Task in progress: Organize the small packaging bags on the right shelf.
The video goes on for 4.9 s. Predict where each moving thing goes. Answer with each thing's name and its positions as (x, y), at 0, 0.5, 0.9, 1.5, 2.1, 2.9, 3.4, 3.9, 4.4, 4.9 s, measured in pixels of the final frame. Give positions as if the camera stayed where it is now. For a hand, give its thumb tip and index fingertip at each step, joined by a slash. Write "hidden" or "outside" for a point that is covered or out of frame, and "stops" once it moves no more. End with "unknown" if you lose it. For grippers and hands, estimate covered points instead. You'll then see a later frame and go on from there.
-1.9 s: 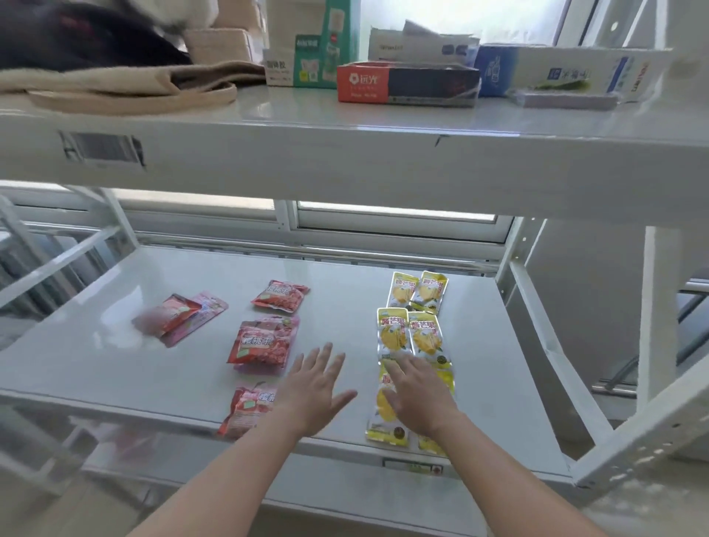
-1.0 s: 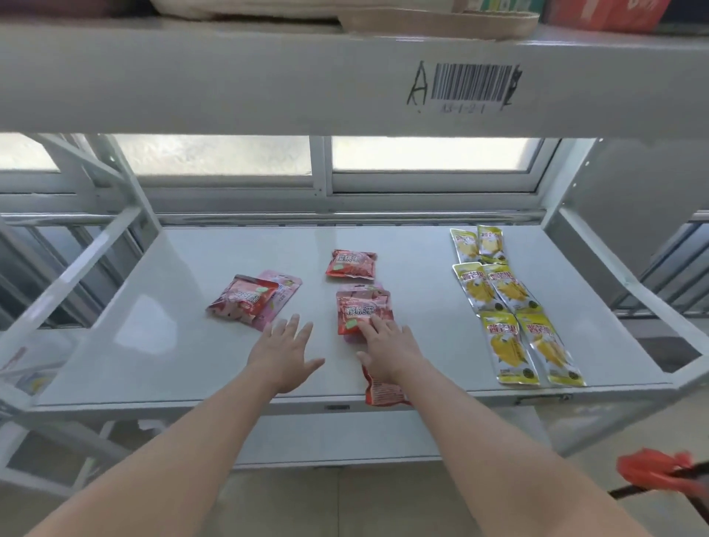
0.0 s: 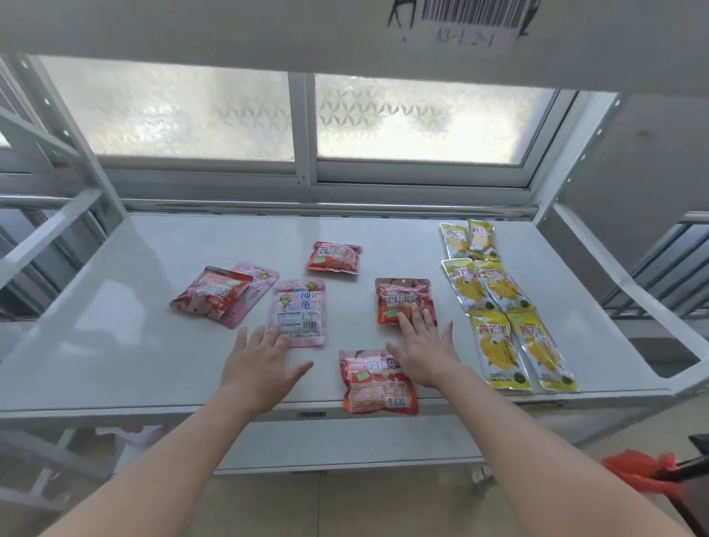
red snack packet: (404, 301) (401, 287) (403, 289) (404, 291) (403, 286) (394, 298) stops
red snack packet: (378, 382) (384, 381) (336, 305) (338, 309) (332, 291) (339, 294) stops
red snack packet: (212, 292) (212, 292) (212, 292) (212, 292) (212, 292) (220, 289) (222, 281) (261, 275) (333, 267) (390, 252)
left hand: (312, 358)/(287, 334) (390, 424)/(377, 379) (334, 315)/(338, 319) (364, 348)/(346, 319) (367, 326)/(342, 293) (231, 302)/(201, 277) (225, 298)/(206, 286) (264, 291)/(252, 261) (345, 307)/(318, 261) (337, 267)/(331, 253)
right hand: (390, 340)/(403, 310) (388, 317)/(399, 293) (393, 321)/(401, 297) (391, 322)/(400, 298) (387, 316)/(398, 293) (360, 326)/(374, 310) (349, 335)/(356, 317) (278, 297)/(265, 256) (350, 270)/(349, 263) (398, 244)/(425, 231)

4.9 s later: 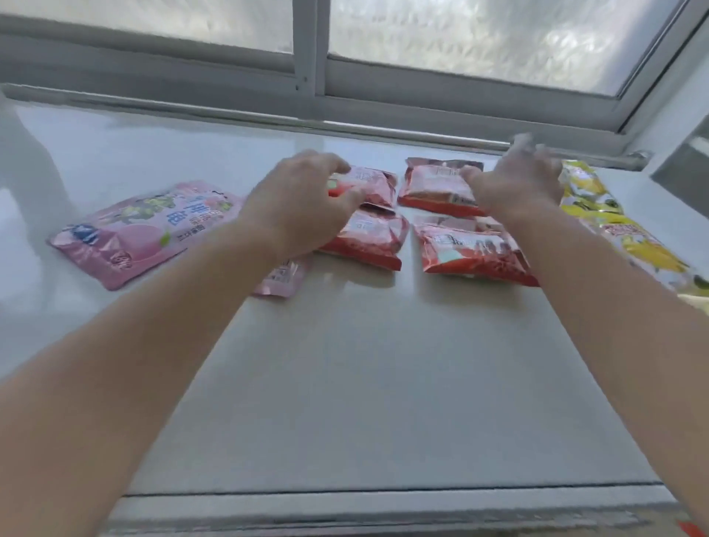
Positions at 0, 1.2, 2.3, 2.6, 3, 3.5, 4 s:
red snack packet: (443, 187) (447, 186) (451, 184) (459, 194) (486, 159) (464, 189) (456, 194)
left hand: (360, 187)/(348, 165) (359, 201)/(343, 179) (396, 216)/(342, 169) (394, 221)/(338, 165) (401, 221)/(342, 169) (402, 222)/(347, 173) (400, 224)/(352, 185)
right hand: (465, 167)/(513, 149) (470, 193)/(483, 170) (449, 194)/(480, 144) (432, 205)/(471, 157) (497, 151)/(484, 168) (492, 194)/(506, 181) (480, 200)/(509, 175)

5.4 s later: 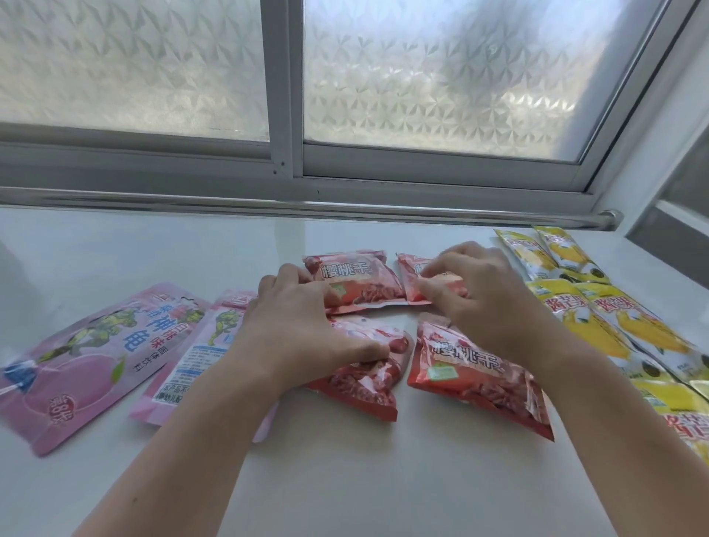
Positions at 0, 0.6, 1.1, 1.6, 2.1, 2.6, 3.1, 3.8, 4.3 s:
red snack packet: (360, 365) (376, 365) (378, 367) (372, 369) (372, 368) (356, 361) stops
pink snack pouch: (102, 360) (102, 360) (102, 360) (102, 360) (102, 360) (102, 360) outside outside outside
pink snack pouch: (202, 358) (202, 358) (202, 358) (202, 358) (202, 358) (202, 358) (89, 371) outside outside
left hand: (398, 350)/(350, 291) (414, 354)/(369, 326) (416, 349)/(381, 282) (411, 346)/(375, 291) (417, 357)/(391, 326) (271, 354)/(249, 310) outside outside outside
right hand: (416, 278)/(415, 277) (452, 370)/(442, 336) (409, 319)/(418, 270) (434, 355)/(428, 295) (434, 374)/(435, 328) (428, 273)/(428, 274) outside/(57, 398) (62, 275)/(94, 279) outside

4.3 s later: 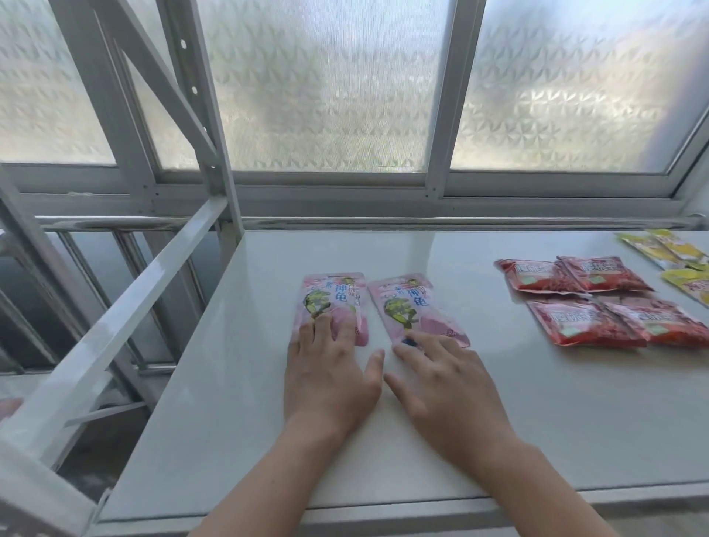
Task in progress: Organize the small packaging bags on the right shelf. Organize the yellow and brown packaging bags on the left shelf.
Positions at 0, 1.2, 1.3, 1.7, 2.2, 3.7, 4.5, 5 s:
pink snack pouch: (415, 313) (431, 308) (433, 310) (506, 314) (506, 314) hidden hidden hidden
left hand: (378, 350)/(354, 315) (365, 356)/(357, 344) (366, 356)/(357, 339) outside/(357, 508) unknown
right hand: (388, 372)/(394, 354) (383, 362)/(394, 326) (382, 360)/(396, 325) (404, 502)/(389, 450) unknown

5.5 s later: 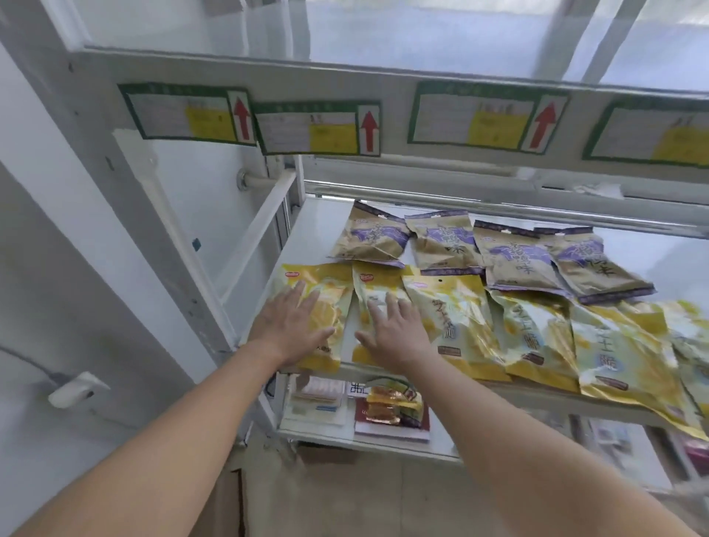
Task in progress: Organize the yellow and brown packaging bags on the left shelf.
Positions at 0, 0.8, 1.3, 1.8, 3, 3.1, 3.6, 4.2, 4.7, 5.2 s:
large yellow snack bag: (307, 313) (292, 311) stops
large yellow snack bag: (456, 326) (451, 332) (455, 331) (463, 328) (479, 331) (479, 331) (479, 331) (468, 329) (456, 339) (456, 339)
large yellow snack bag: (626, 360) (626, 360) (626, 360) (626, 360) (626, 360) (640, 352) (633, 352) stops
large yellow snack bag: (689, 349) (689, 349) (689, 349) (689, 349) outside outside outside outside outside hidden
left hand: (333, 325)/(316, 286) (423, 333)/(407, 295) (418, 334)/(399, 294) (505, 354)/(482, 311) (640, 355)/(592, 309) (682, 368)/(624, 319) (697, 377)/(650, 327) (576, 359)/(529, 309) (405, 336)/(375, 294) (398, 254)/(385, 228)
right hand: (358, 331)/(373, 297) (427, 337)/(444, 306) (456, 313)/(476, 287) (531, 352)/(539, 317) outside/(691, 322) outside/(696, 331) outside/(708, 344) outside (473, 343)/(478, 302) (420, 256)/(434, 237)

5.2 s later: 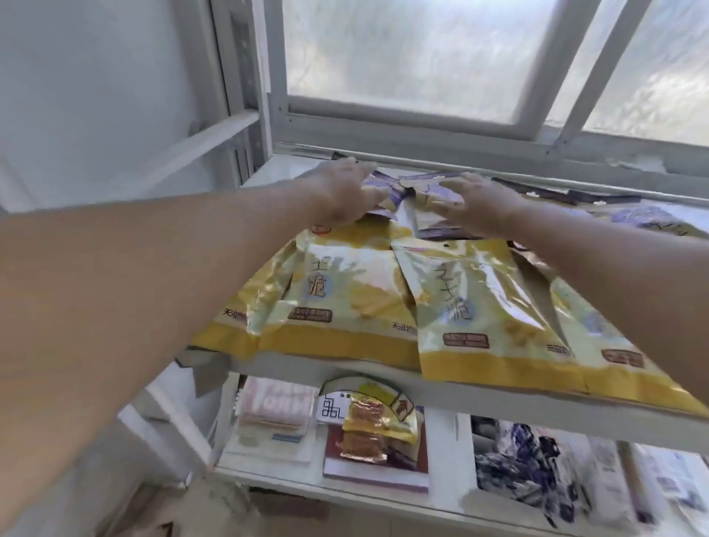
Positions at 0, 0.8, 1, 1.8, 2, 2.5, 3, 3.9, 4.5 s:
brown and purple snack bag: (360, 186) (288, 178) (296, 178) stops
brown and purple snack bag: (441, 203) (393, 191) (388, 192) (391, 196) (390, 192) (391, 192) (385, 185) stops
brown and purple snack bag: (543, 200) hidden hidden (548, 217) (517, 212) (472, 197) (471, 195) stops
brown and purple snack bag: (642, 219) (642, 219) (642, 219) (642, 219) (642, 219) (642, 219) (643, 233) (564, 203) (588, 161)
left hand: (388, 188)/(370, 158) (325, 194)/(306, 168) (323, 196)/(307, 164) (424, 192)/(399, 164) (428, 204)/(398, 181) (437, 210)/(415, 179) (509, 215)/(485, 189) (460, 183)/(433, 156) (323, 271)/(313, 219)
right hand: (420, 197)/(440, 185) (344, 192)/(360, 175) (341, 191)/(359, 172) (532, 213)/(536, 212) (484, 200)/(500, 193) (461, 208)/(474, 188) (629, 224)/(639, 218) (517, 199)/(526, 179) (425, 280)/(440, 244)

